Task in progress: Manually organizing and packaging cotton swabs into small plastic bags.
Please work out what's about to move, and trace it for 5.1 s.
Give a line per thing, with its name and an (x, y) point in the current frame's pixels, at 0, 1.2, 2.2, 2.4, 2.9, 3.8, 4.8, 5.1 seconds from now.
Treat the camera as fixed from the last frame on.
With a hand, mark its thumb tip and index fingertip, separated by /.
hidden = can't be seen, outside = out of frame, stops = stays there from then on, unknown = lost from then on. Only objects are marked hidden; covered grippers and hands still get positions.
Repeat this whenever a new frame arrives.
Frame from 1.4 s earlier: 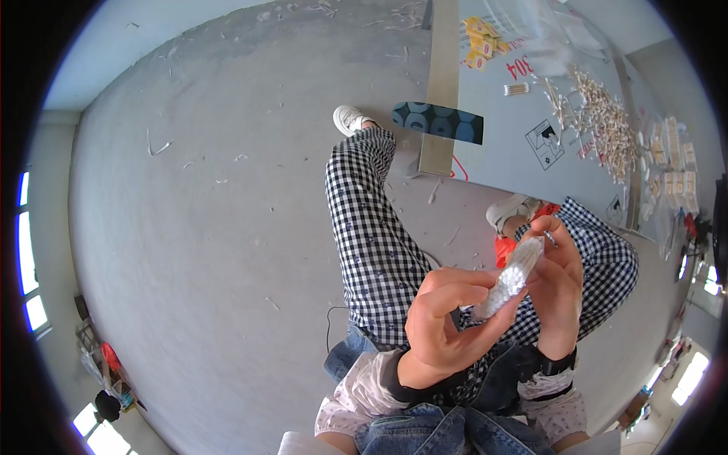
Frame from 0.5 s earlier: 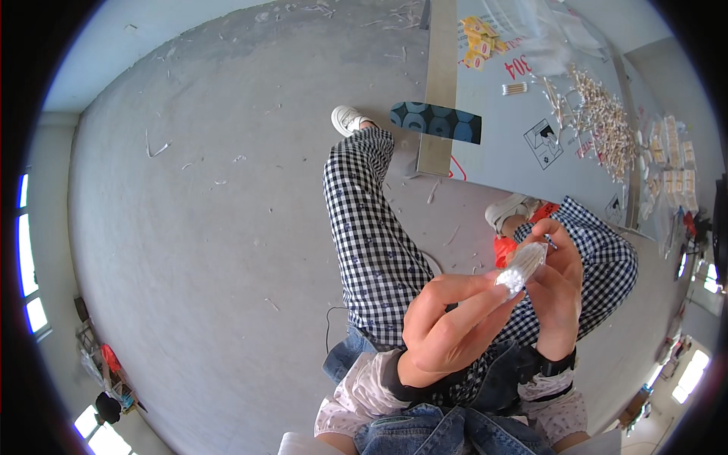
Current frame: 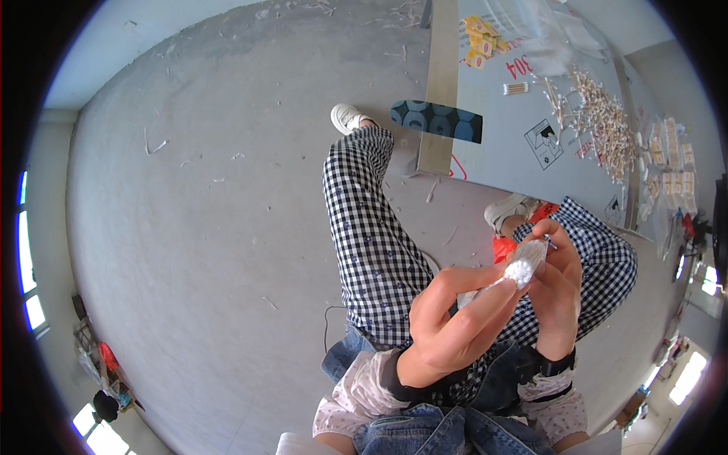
small clear bag filled with cotton swabs: (523, 264) (480, 238) (482, 235) (478, 235) (480, 238) (489, 247) (504, 252) (509, 262)
single wooden cotton swab: hidden (549, 252) (481, 291) (472, 292) (461, 313) (537, 255) (549, 262) hidden
left hand: (514, 286)/(508, 281) (442, 225)/(439, 218) (449, 226)/(432, 219) (444, 226)/(430, 219) (441, 227)/(429, 221) (450, 230)/(439, 221) (478, 251)/(442, 232) (501, 272)/(452, 245)
right hand: (533, 265)/(535, 225) (570, 258)/(591, 245) (509, 287)/(516, 274) (504, 290)/(500, 280) (469, 325)/(463, 315) (553, 260)/(555, 250) (562, 266)/(569, 254) (552, 264)/(548, 263)

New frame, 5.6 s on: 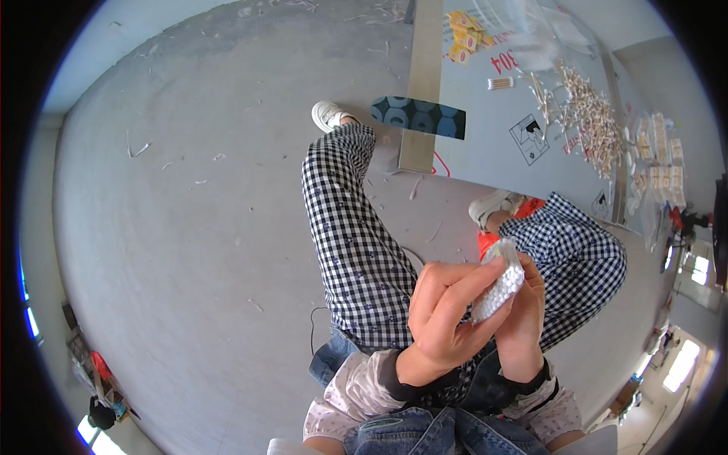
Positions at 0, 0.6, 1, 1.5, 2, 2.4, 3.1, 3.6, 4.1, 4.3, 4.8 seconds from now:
small clear bag filled with cotton swabs: (499, 282) (509, 291) (511, 293) (527, 252) (523, 280) (530, 246) (531, 300) (548, 395) (619, 393) (598, 393) (612, 324)
left hand: (505, 287)/(487, 253) (509, 297)/(513, 255) (510, 302)/(516, 259) (503, 283)/(495, 228) (517, 295)/(519, 258) (521, 243)/(524, 226) (517, 299)/(530, 287) (533, 379)/(543, 382) (526, 386)/(518, 392) (589, 384)/(609, 355) (594, 342)/(602, 307)
right hand: (507, 266)/(502, 254) (508, 268)/(496, 266) (509, 269)/(499, 263) (555, 267)/(560, 262) (532, 295)/(544, 267) (541, 238)/(541, 233) (542, 298)/(547, 294) (565, 396)/(577, 397) (615, 397)/(621, 398) (601, 402)/(612, 402) (629, 327)/(630, 323)

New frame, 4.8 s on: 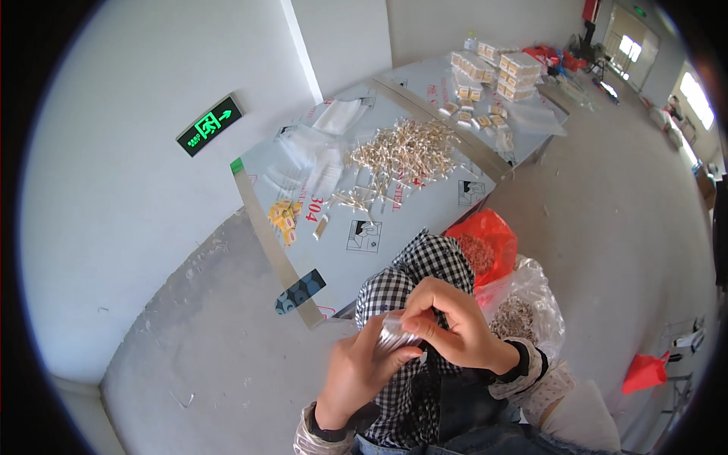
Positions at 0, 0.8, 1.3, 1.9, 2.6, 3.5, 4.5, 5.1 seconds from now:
small clear bag filled with cotton swabs: (397, 334) (484, 125) hidden hidden hidden hidden hidden hidden
small bunch of wooden cotton swabs: (321, 227) (321, 227) (321, 227) (355, 245) (351, 236) (357, 234) (358, 230) (363, 233)
left hand: (416, 350)/(396, 325) (309, 259)/(307, 262) (321, 242)/(313, 229) (354, 256)/(354, 241) (323, 231)/(328, 222) (350, 253)/(349, 243) (379, 241)/(352, 219) (389, 240)/(350, 224)
right hand: (402, 326)/(408, 321) (493, 126)/(495, 127) (388, 198)/(383, 181) (359, 220)/(346, 214) (391, 231)/(381, 227) (377, 218)/(370, 214) (398, 210)/(391, 202) (396, 209)/(393, 204)

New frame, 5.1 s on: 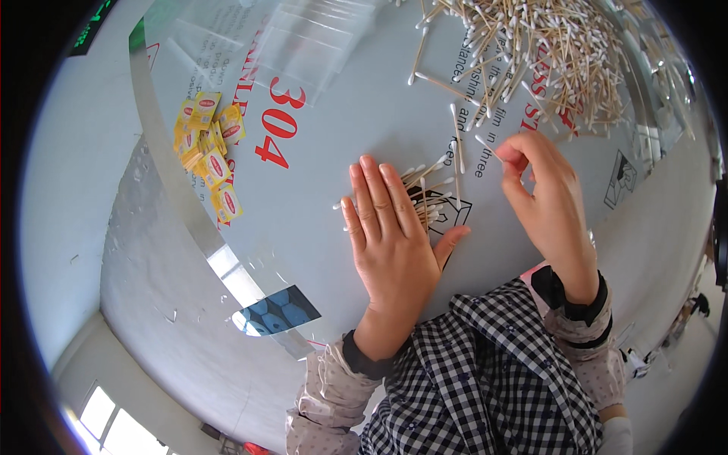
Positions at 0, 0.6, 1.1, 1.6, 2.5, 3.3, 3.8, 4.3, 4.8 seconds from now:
small bunch of wooden cotton swabs: (412, 196) (413, 197) (404, 197) (402, 202) (399, 208) (404, 214) (407, 194) (400, 200) (400, 200)
single wooden cotton swab: hidden hidden hidden hidden hidden hidden hidden (430, 192) (444, 259)
left hand: (468, 226)/(382, 165) (468, 228)/(386, 171) (465, 245)/(372, 182) (464, 251)/(371, 183) (342, 266)/(299, 184) (453, 266)/(388, 212) (459, 234)/(372, 168) (404, 247)/(369, 208) (429, 265)/(426, 245)
right hand: (511, 167)/(515, 157) (466, 139)/(458, 128) (446, 214)/(448, 208) (456, 194)/(454, 185) (454, 204)/(439, 191) (430, 174)/(415, 170) (466, 181)/(457, 176) (462, 183)/(452, 180) (463, 266)/(459, 259)

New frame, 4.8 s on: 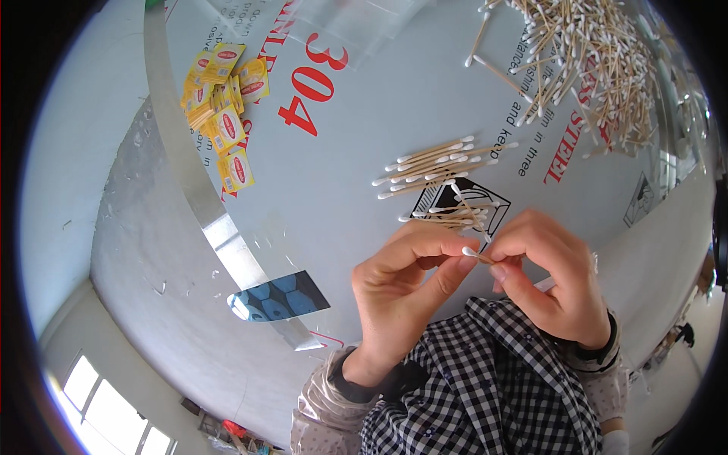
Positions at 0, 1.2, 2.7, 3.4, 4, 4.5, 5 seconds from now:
small bunch of wooden cotton swabs: (441, 184) (441, 184) (441, 184) (434, 198) (437, 185) (444, 167) (441, 197)
left hand: (466, 262)/(467, 240) (458, 255)/(467, 237) outside/(307, 441) outside (103, 396)/(149, 384) (497, 217)/(429, 135) (502, 240)/(435, 168)
right hand: (498, 266)/(499, 259) (493, 271)/(493, 263) (619, 260)/(619, 252) (487, 233)/(499, 220) (483, 207)/(484, 208) (513, 154)/(512, 147) (480, 153)/(472, 149)

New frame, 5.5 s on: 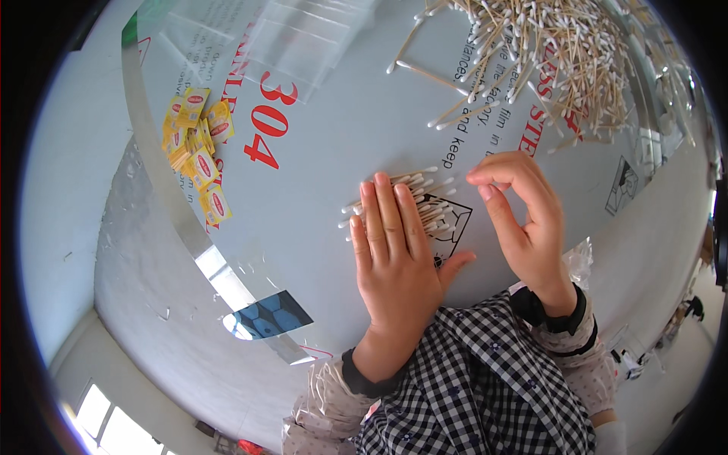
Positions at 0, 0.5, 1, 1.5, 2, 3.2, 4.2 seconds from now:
small bunch of wooden cotton swabs: (407, 205) (397, 206) (397, 206) (404, 200) (402, 206) (391, 216) (391, 216)
left hand: (474, 242)/(393, 179) (313, 256)/(268, 184) (315, 251)/(300, 152) (476, 237)/(387, 163) (477, 234)/(393, 170) (323, 341)/(333, 280) (217, 158)/(201, 140)
right hand: (487, 180)/(479, 176) (480, 170)/(458, 124) (491, 170)/(446, 112) (532, 175)/(477, 123) (522, 174)/(469, 129) (455, 279)/(456, 263) (499, 255)/(502, 271)

